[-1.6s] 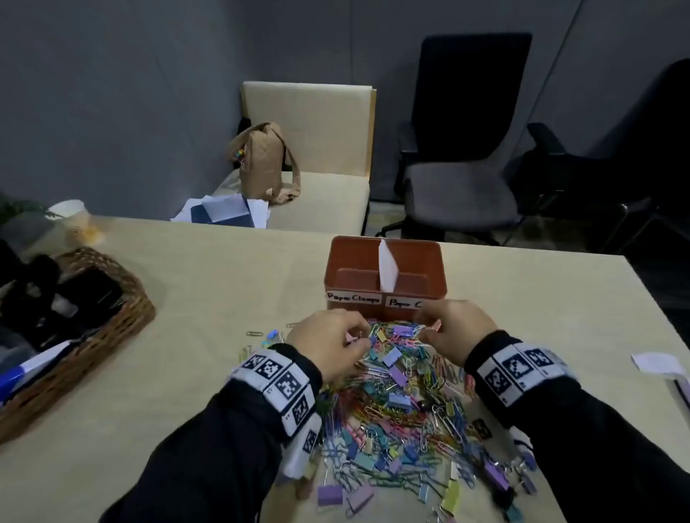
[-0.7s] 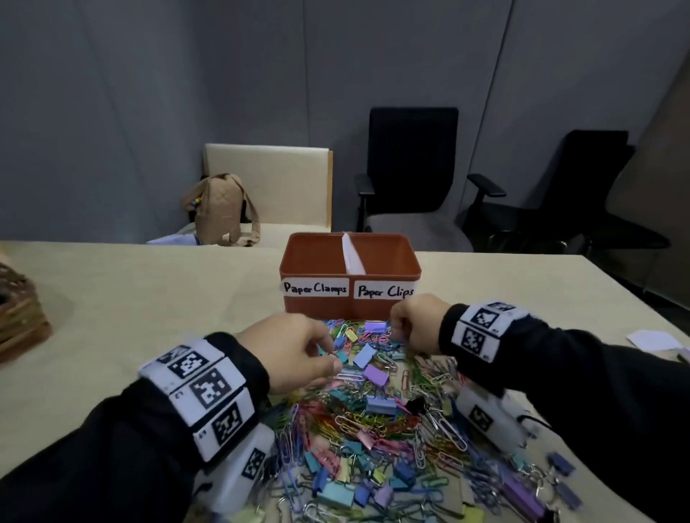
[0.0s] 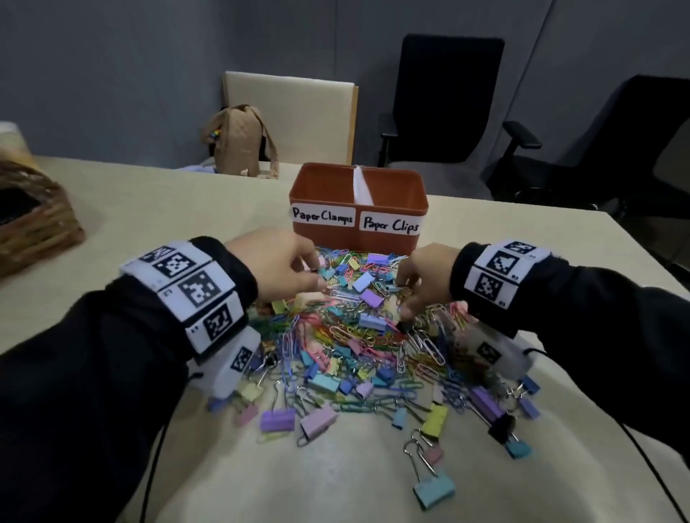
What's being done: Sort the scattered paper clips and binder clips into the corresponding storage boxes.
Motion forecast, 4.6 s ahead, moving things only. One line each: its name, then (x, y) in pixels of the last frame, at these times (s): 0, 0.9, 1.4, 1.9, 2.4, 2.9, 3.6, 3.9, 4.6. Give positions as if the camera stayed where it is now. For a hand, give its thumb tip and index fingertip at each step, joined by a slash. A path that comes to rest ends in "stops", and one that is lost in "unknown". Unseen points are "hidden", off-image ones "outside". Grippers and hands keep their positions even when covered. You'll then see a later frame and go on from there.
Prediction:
bunch of orange and yellow paper clips: hidden hidden hidden hidden hidden (419, 271) (435, 264) (426, 252) hidden
left hand: (330, 281)/(319, 270) (362, 336)/(349, 308) (341, 319)/(342, 305) (348, 276)/(349, 283) (333, 273)/(350, 279) (321, 279)/(333, 267) (365, 300)/(360, 301) (358, 273)/(370, 275) (378, 171)/(391, 165)
right hand: (397, 315)/(401, 286) (422, 198)/(426, 186) (398, 196)/(399, 182) (371, 333)/(376, 306) (381, 326)/(371, 326) (407, 284)/(408, 276) (426, 247)/(412, 246) (430, 260)/(413, 255) (419, 173)/(407, 163)

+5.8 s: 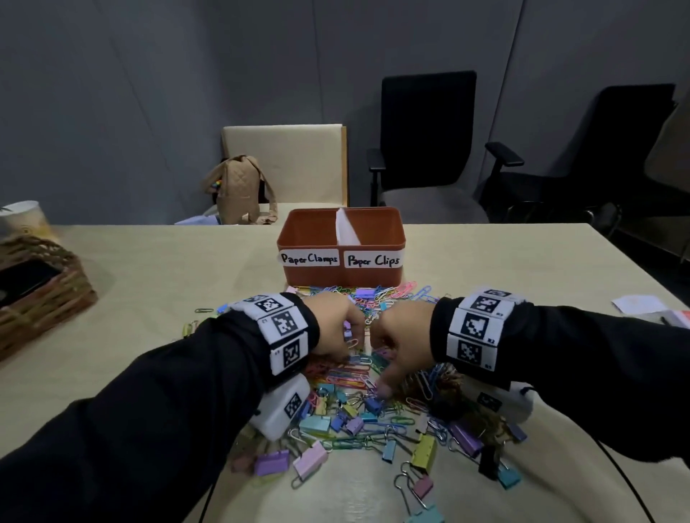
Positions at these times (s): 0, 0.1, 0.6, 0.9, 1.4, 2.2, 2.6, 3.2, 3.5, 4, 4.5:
bunch of pale pink paper clips: (349, 332) (344, 330) (345, 313) (356, 266) (367, 240) hidden hidden hidden hidden hidden hidden
bunch of blue and purple paper clips: hidden hidden (382, 331) (393, 284) (380, 224) hidden hidden hidden hidden hidden hidden
bunch of green and yellow paper clips: hidden hidden hidden hidden hidden hidden hidden (378, 305) (373, 227) hidden hidden
bunch of pink and purple paper clips: hidden hidden hidden hidden hidden hidden (418, 320) (413, 291) (396, 234) hidden hidden
left hand: (348, 348)/(360, 340) (339, 345)/(356, 343) (347, 313)/(355, 314) (352, 263)/(357, 264) (350, 223)/(364, 213) (375, 362)/(380, 336) (380, 378)/(381, 342) (376, 312)/(374, 309) (364, 247)/(361, 246) (373, 240)/(371, 231) (414, 355)/(427, 343)
right hand: (375, 395)/(388, 355) (375, 386)/(383, 358) (389, 339)/(382, 333) (397, 283)/(385, 280) (390, 207)/(382, 200) (428, 315)/(402, 292) (425, 323)/(411, 315) (418, 297)/(412, 288) (396, 235)/(398, 226) (401, 234)/(398, 227) (456, 335)/(429, 310)

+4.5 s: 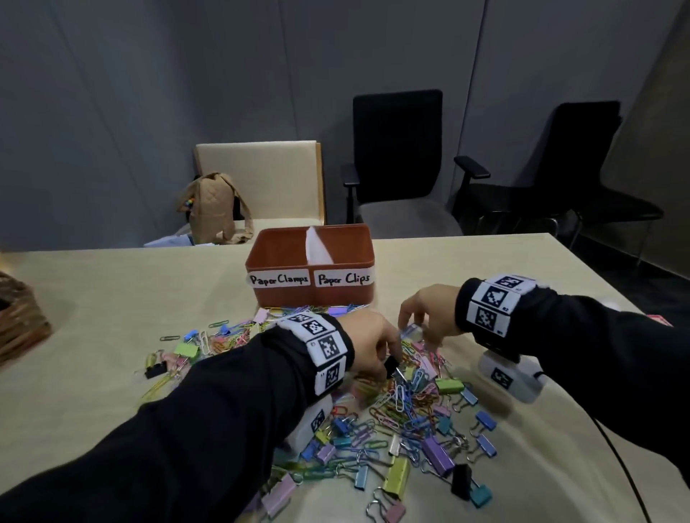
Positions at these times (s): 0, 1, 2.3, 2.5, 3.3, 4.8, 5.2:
black binder clip: (390, 366) (387, 292) stops
bunch of yellow paper clips: hidden hidden (365, 342) (345, 320) (332, 252) hidden hidden
left hand: (386, 374)/(399, 360) (391, 369)/(400, 337) (359, 343)/(354, 344) (344, 325)/(337, 331) (318, 248)/(328, 241) (340, 362)/(337, 358) (311, 328)/(308, 324)
right hand: (428, 350)/(401, 326) (431, 351)/(415, 336) (412, 355)/(373, 341) (403, 360)/(376, 354) (401, 363)/(394, 367) (380, 384)/(356, 359) (362, 391)/(345, 389)

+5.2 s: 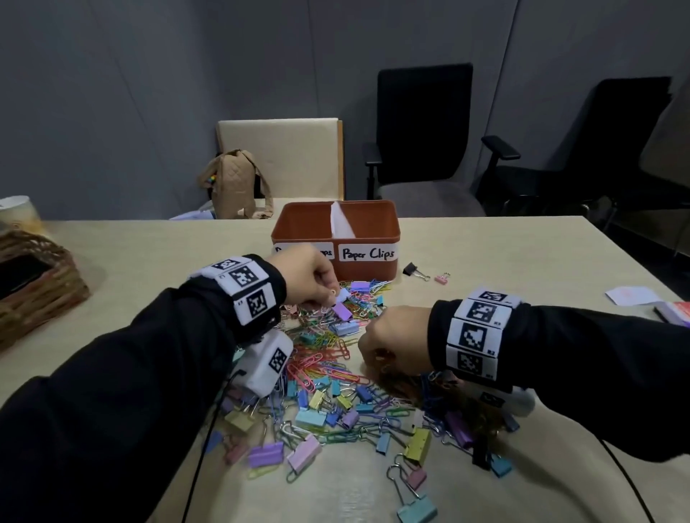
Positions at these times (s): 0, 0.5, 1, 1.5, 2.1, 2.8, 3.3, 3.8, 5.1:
pink paper clip: (333, 295) (338, 272) (359, 214) hidden hidden hidden hidden hidden hidden
yellow paper clip: hidden (376, 328) (379, 198) hidden hidden hidden hidden hidden hidden
bunch of orange-red paper clips: hidden hidden hidden hidden (350, 374) (350, 329) (359, 227) hidden hidden
left hand: (335, 299)/(333, 296) (340, 273)/(339, 268) (354, 203)/(355, 203) (362, 287)/(360, 283) (353, 364)/(357, 361) (354, 330)/(351, 329) (354, 232)/(361, 227) (362, 229)/(369, 225) (400, 347)/(397, 342)
right hand: (384, 362)/(367, 360) (396, 324)/(381, 326) (390, 205)/(380, 200) (387, 314)/(379, 307) (388, 371)/(382, 364) (395, 355)/(386, 358) (386, 234)/(378, 226) (396, 210)/(384, 208) (469, 341)/(458, 347)

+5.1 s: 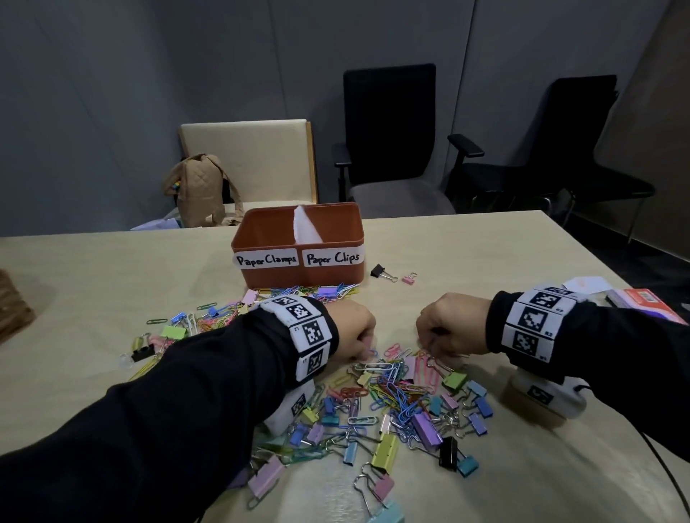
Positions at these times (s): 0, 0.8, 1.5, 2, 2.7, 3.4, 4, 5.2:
bunch of pink and red paper clips: hidden hidden hidden (408, 342) (330, 206) hidden hidden hidden
bunch of white and pink paper clips: hidden hidden hidden hidden hidden hidden (358, 330) (354, 344)
left hand: (368, 351)/(365, 346) (364, 350)/(367, 343) (374, 341)/(375, 340) (367, 349)/(351, 348) (310, 212)/(317, 210) (370, 359)/(368, 354) (356, 343)/(360, 336) (359, 366)/(352, 362)
right hand: (435, 341)/(425, 347) (434, 387)/(390, 348) (412, 355)/(405, 352) (418, 330)/(408, 336) (337, 217)/(331, 213) (401, 373)/(372, 371) (399, 380)/(392, 378) (400, 347)/(388, 353)

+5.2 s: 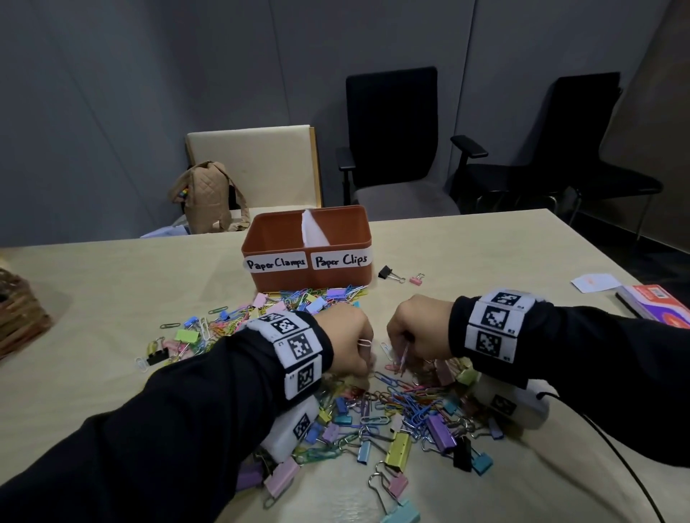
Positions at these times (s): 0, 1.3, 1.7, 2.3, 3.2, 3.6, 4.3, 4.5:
left hand: (370, 366)/(363, 362) (379, 345)/(363, 328) (379, 347)/(382, 344) (369, 337)/(378, 338) (353, 347)/(355, 339) (371, 361)/(365, 356) (334, 341)/(330, 335) (342, 355)/(339, 351)
right hand: (410, 347)/(398, 353) (451, 335)/(447, 324) (456, 330)/(445, 336) (441, 320)/(423, 328) (390, 361)/(380, 334) (393, 350)/(392, 348) (375, 370)/(361, 370) (378, 383)/(364, 375)

